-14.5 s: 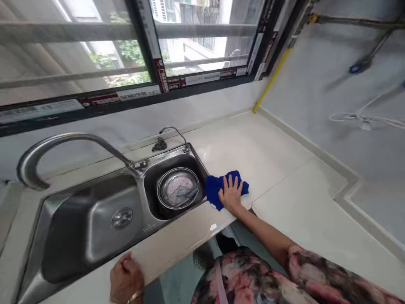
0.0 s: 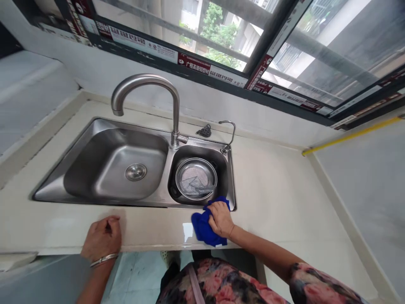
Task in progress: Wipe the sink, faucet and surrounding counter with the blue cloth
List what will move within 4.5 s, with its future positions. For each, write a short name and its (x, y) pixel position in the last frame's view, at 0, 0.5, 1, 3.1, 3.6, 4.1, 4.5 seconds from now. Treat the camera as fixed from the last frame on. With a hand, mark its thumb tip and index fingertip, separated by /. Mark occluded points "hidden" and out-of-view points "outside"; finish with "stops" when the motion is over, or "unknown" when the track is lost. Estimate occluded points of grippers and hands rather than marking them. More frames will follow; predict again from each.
blue cloth: (209, 224) (135, 221) (160, 228) (232, 167) (237, 204) (209, 216) (149, 220)
left hand: (112, 218)/(116, 218) (106, 221)/(111, 220) (104, 221)/(110, 219) unknown
right hand: (210, 217)/(206, 210) (125, 218)/(129, 209) (156, 223)/(152, 209) (231, 168)/(228, 162) (240, 207)/(235, 197) (210, 219)/(208, 206) (147, 222)/(143, 209)

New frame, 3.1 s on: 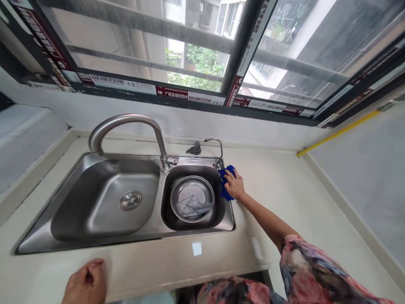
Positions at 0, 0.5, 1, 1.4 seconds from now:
blue cloth: (227, 182) (238, 222) (209, 241) (144, 256)
right hand: (226, 183)/(223, 176) (240, 226)/(235, 215) (210, 245)/(207, 229) (141, 260)/(137, 245)

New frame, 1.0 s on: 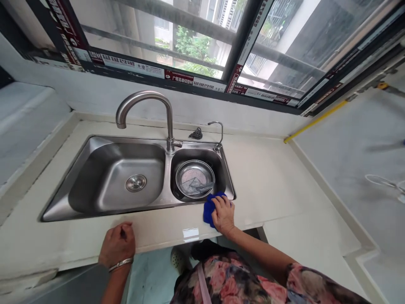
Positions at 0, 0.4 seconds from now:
blue cloth: (213, 209) (159, 221)
left hand: (125, 225)/(128, 224) (118, 230)/(123, 229)
right hand: (214, 211)/(211, 200) (157, 224)/(152, 213)

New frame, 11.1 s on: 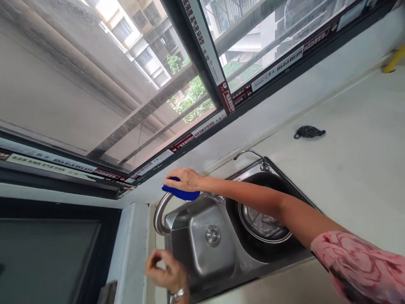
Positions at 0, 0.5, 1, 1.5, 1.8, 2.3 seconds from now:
blue cloth: (181, 189) (180, 188) (177, 191) (179, 189) (180, 189) (193, 188)
left hand: (168, 240)/(162, 236) (222, 198)/(224, 200) (229, 197)/(231, 199) (224, 204)/(220, 206) unknown
right hand: (165, 182)/(167, 183) (162, 189)/(165, 186) (162, 189)/(165, 187) (167, 189)/(167, 185) (167, 189)/(167, 184) (183, 177)/(181, 182)

